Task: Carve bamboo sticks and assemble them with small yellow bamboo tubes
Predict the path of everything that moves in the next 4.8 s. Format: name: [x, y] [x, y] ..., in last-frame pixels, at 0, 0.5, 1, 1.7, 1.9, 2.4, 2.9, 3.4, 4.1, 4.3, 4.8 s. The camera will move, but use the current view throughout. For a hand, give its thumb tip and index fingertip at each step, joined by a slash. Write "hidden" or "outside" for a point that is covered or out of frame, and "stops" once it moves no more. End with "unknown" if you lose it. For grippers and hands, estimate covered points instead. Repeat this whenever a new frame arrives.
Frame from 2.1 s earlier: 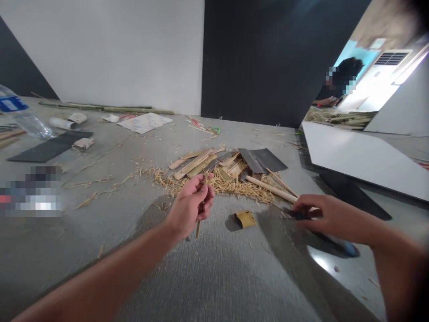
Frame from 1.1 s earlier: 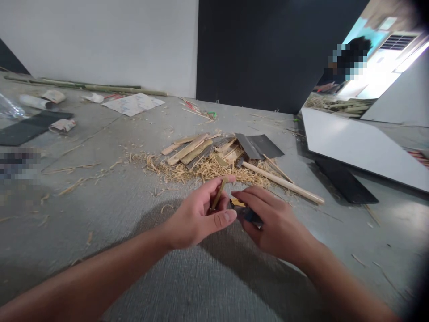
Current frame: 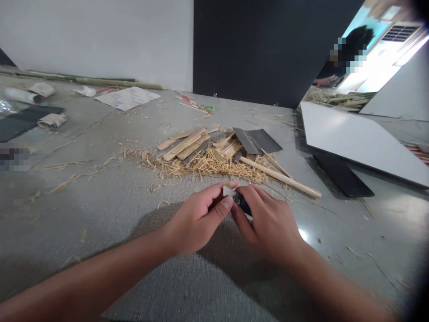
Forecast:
thin bamboo stick: [231, 185] [231, 186] [231, 187] [229, 188] [229, 188] [202, 175] [216, 190] [218, 193] [225, 189] [227, 188] [216, 189]
black and blue utility knife: [243, 203] [243, 205] [243, 205] [245, 206] [246, 206] [293, 172] [240, 202] [240, 202] [241, 204] [241, 205] [275, 179]
left hand: [233, 200]/[237, 183] [234, 199]/[241, 185] [234, 200]/[242, 184] [232, 203]/[238, 187] [233, 203]/[241, 188] [216, 178]/[220, 170] [232, 198]/[232, 178] [232, 198]/[237, 184] [233, 200]/[238, 187] [234, 201]/[239, 186] [231, 192]/[234, 185]
right hand: [234, 204]/[234, 196] [233, 206]/[233, 195] [232, 206]/[232, 195] [233, 209]/[234, 197] [234, 207]/[238, 199] [271, 171]/[273, 176] [230, 202]/[232, 197] [230, 204]/[233, 199] [230, 206]/[232, 201] [230, 206]/[234, 202] [256, 181]/[261, 192]

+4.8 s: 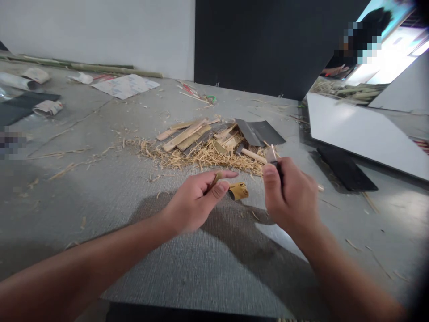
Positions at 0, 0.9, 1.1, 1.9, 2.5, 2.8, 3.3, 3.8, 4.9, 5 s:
thin bamboo stick: [216, 180] [229, 180] [229, 180] [230, 183] [230, 185] [227, 182] [210, 172] [221, 177] [227, 182] [228, 182]
black and blue utility knife: [278, 170] [242, 197] [242, 197] [243, 198] [243, 198] [245, 197] [278, 172] [241, 196] stops
left hand: [232, 182]/[235, 176] [236, 191]/[233, 185] [235, 193]/[233, 186] [235, 197]/[225, 202] [234, 201]/[215, 205] [237, 198]/[215, 203] [229, 182]/[203, 189] [233, 189]/[221, 200] [233, 197]/[220, 206] [233, 196]/[222, 204]
right hand: [259, 171]/[262, 183] [232, 199]/[238, 200] [232, 198]/[238, 200] [231, 202]/[241, 204] [233, 200]/[243, 201] [235, 197]/[244, 197] [266, 170]/[270, 181] [230, 197]/[236, 198] [229, 200]/[238, 202] [230, 199]/[239, 201]

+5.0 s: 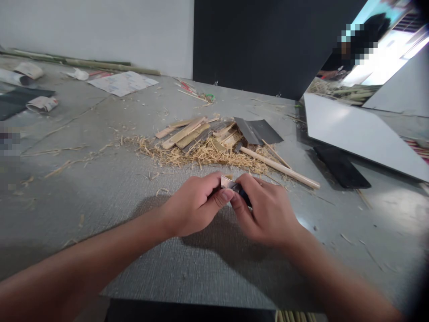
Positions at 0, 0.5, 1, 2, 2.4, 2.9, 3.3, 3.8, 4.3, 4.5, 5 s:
thin bamboo stick: [228, 178] [220, 179] [211, 187] [192, 205] [227, 178] [233, 185] [228, 178] [218, 168] [227, 174] [230, 179] [227, 182]
black and blue utility knife: [242, 194] [243, 190] [294, 161] [316, 214] stops
curled yellow and black sandpaper: [238, 189] [238, 189] [238, 189] [238, 188] [247, 167] [243, 174] [238, 172] [237, 172] [239, 181] [240, 181] [234, 182]
left hand: [233, 192]/[222, 201] [233, 185]/[222, 198] [207, 153]/[214, 174] [212, 164]/[217, 168] [223, 184]/[234, 176] [223, 192]/[237, 182] [224, 184]/[234, 180] [221, 173]/[226, 178] [227, 182]/[234, 188] [225, 185]/[236, 179] [220, 183]/[226, 184]
right hand: [230, 196]/[238, 197] [231, 190]/[240, 193] [281, 157]/[288, 168] [243, 194]/[240, 180] [244, 181]/[247, 179] [248, 182]/[240, 186] [246, 184]/[236, 188] [247, 188]/[239, 183] [243, 186]/[242, 166] [238, 180]/[235, 170] [239, 183]/[232, 175]

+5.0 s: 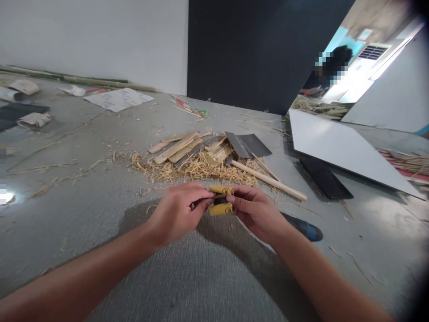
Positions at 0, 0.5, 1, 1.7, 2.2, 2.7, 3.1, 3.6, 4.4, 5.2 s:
thin bamboo stick: [217, 198] [210, 199] [210, 202] [209, 202] [214, 194] stops
curled yellow and black sandpaper: [222, 200] [225, 207] [224, 207] [224, 206] [234, 198] [237, 198] [238, 198] [237, 199] [230, 199] [237, 197]
left hand: [210, 199]/[216, 200] [210, 203]/[212, 201] [208, 202]/[209, 205] [207, 203]/[209, 203] [209, 196]/[203, 207] stops
right hand: [227, 199]/[221, 191] [225, 202]/[220, 201] [226, 202]/[219, 202] [227, 200]/[221, 202] [234, 194]/[228, 195] [235, 195]/[229, 193] [237, 194]/[232, 192] [240, 194]/[232, 193] [234, 195]/[226, 195] [238, 196]/[231, 195]

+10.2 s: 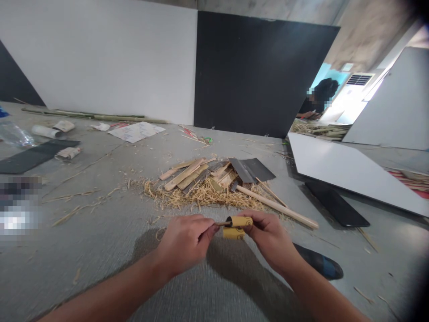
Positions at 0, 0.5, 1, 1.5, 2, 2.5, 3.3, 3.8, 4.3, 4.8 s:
curled yellow and black sandpaper: [237, 227] [236, 228] [238, 227] [236, 225] [235, 225] [236, 225] [243, 219] [243, 223] [244, 223] [242, 227]
right hand: [241, 226]/[236, 224] [240, 225]/[234, 224] [238, 223]/[233, 222] [238, 220]/[235, 224] [238, 221]/[234, 222] [239, 221]/[235, 224] [239, 217]/[241, 219] [239, 217]/[237, 219] [239, 218]/[240, 215] [239, 222]/[236, 226]

